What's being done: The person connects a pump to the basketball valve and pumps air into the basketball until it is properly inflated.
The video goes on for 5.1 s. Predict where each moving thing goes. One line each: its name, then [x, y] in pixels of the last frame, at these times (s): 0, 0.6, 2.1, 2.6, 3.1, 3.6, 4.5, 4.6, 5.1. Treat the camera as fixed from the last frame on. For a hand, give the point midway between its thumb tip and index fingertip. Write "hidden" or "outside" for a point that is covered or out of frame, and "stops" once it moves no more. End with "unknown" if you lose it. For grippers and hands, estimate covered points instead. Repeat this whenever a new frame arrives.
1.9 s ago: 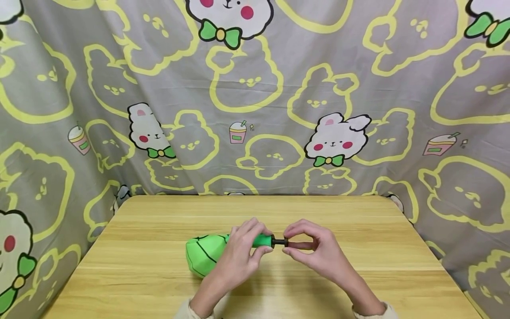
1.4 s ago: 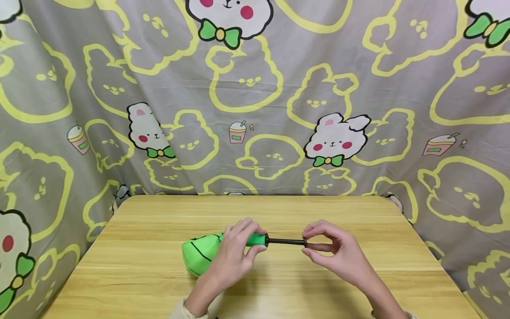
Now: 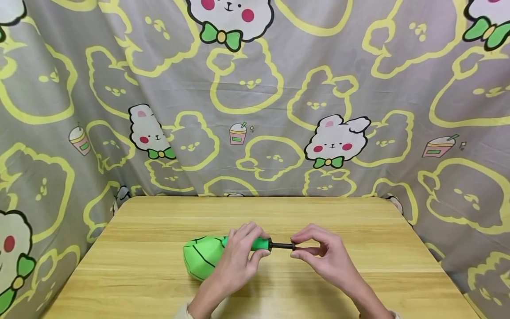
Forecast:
left hand: [271, 250] [272, 250] [270, 251] [271, 252] [272, 253] [270, 249] [262, 244] [261, 244] [266, 244]
right hand: [293, 252] [283, 250] [324, 252] [303, 252] [283, 252] [281, 248] [309, 244] [313, 244] [320, 242]

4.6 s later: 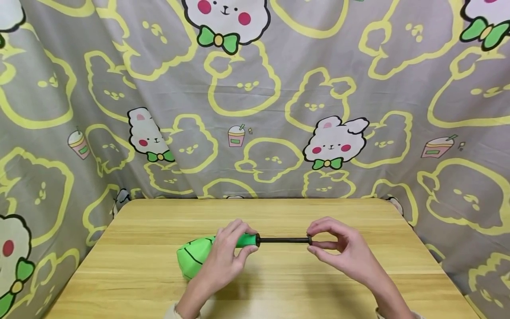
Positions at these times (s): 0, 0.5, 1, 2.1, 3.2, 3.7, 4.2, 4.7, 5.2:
green and black hand pump: [250, 240] [255, 240] [256, 243] [260, 248] [254, 242] [253, 242] [254, 244] [258, 247] [260, 249]
left hand: [259, 246] [263, 246] [267, 249] [272, 254] [262, 248] [262, 247] [264, 250] [269, 253] [272, 256]
right hand: [311, 246] [318, 243] [303, 249] [283, 255] [312, 249] [315, 250] [303, 252] [287, 254] [282, 255]

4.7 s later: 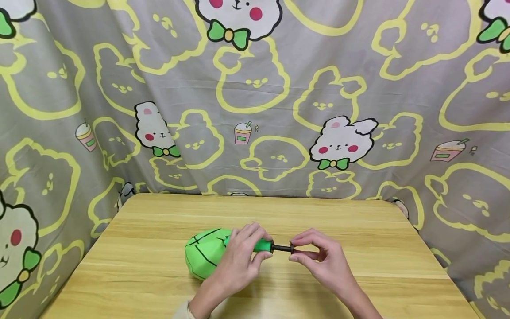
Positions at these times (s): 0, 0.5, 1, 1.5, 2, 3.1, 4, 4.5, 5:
left hand: [274, 252] [277, 255] [275, 253] [268, 247] [266, 245] [271, 252] [275, 255] [272, 251] [265, 245]
right hand: [292, 254] [288, 254] [297, 254] [312, 250] [322, 248] [298, 253] [288, 255] [296, 253] [312, 247]

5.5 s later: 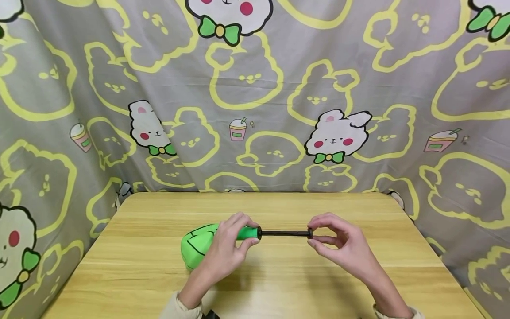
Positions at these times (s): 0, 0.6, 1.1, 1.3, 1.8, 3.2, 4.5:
green and black hand pump: [251, 233] [252, 235] [255, 239] [257, 240] [258, 242] [254, 235] [256, 236]
left hand: [260, 238] [262, 241] [265, 244] [268, 245] [269, 247] [263, 240] [264, 240]
right hand: [312, 239] [302, 241] [288, 243] [284, 244] [280, 247] [309, 241] [309, 241]

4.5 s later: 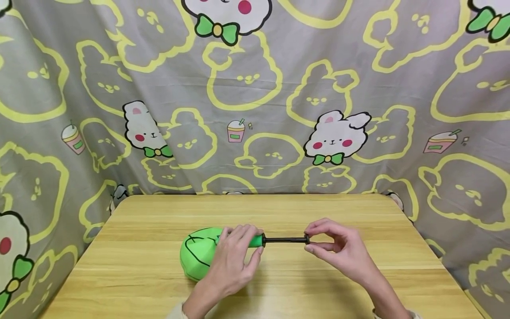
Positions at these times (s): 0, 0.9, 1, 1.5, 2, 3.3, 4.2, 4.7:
green and black hand pump: [256, 240] [260, 246] [260, 246] [262, 247] [259, 243] [253, 241] [261, 250] [261, 249]
left hand: [264, 244] [270, 249] [270, 251] [271, 251] [268, 248] [262, 245] [271, 254] [271, 253]
right hand: [310, 245] [284, 251] [282, 252] [288, 252] [303, 249] [312, 245] [282, 254] [289, 253]

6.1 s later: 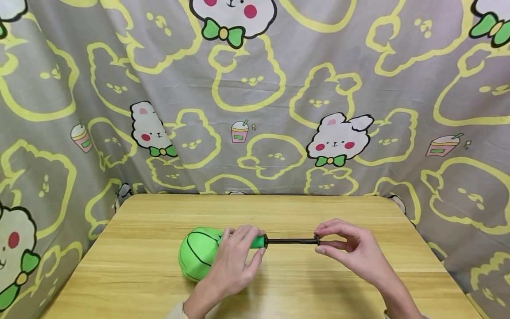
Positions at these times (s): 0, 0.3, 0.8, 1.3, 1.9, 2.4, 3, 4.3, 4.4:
green and black hand pump: [257, 242] [259, 243] [261, 246] [264, 250] [262, 247] [257, 242] [255, 240] [258, 244] [259, 244]
left hand: [266, 245] [267, 247] [270, 250] [273, 255] [271, 252] [266, 246] [264, 244] [267, 247] [268, 248]
right hand: [320, 246] [313, 248] [297, 250] [286, 254] [290, 254] [308, 249] [319, 246] [302, 249] [298, 250]

